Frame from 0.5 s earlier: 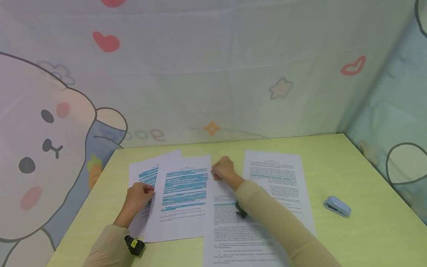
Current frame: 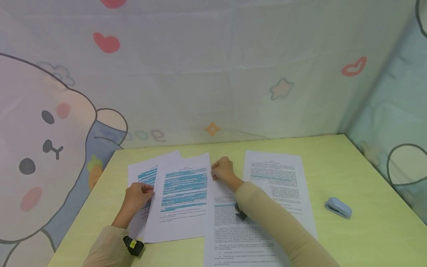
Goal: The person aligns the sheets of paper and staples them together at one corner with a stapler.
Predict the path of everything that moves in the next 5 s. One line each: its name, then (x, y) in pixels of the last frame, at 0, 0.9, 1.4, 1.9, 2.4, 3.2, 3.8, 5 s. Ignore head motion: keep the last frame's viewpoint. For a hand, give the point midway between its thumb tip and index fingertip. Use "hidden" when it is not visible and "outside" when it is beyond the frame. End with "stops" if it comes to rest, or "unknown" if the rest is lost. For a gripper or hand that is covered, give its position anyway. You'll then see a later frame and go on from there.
printed sheet with heavy blue highlighting: (182, 195) (179, 193) (176, 193) (173, 193) (170, 193) (172, 194) (181, 195) (202, 199)
left hand: (155, 188) (152, 186) (149, 184) (146, 183) (143, 183) (144, 184) (151, 185) (170, 188)
right hand: (210, 167) (208, 167) (205, 166) (202, 166) (199, 166) (201, 166) (210, 166) (231, 171)

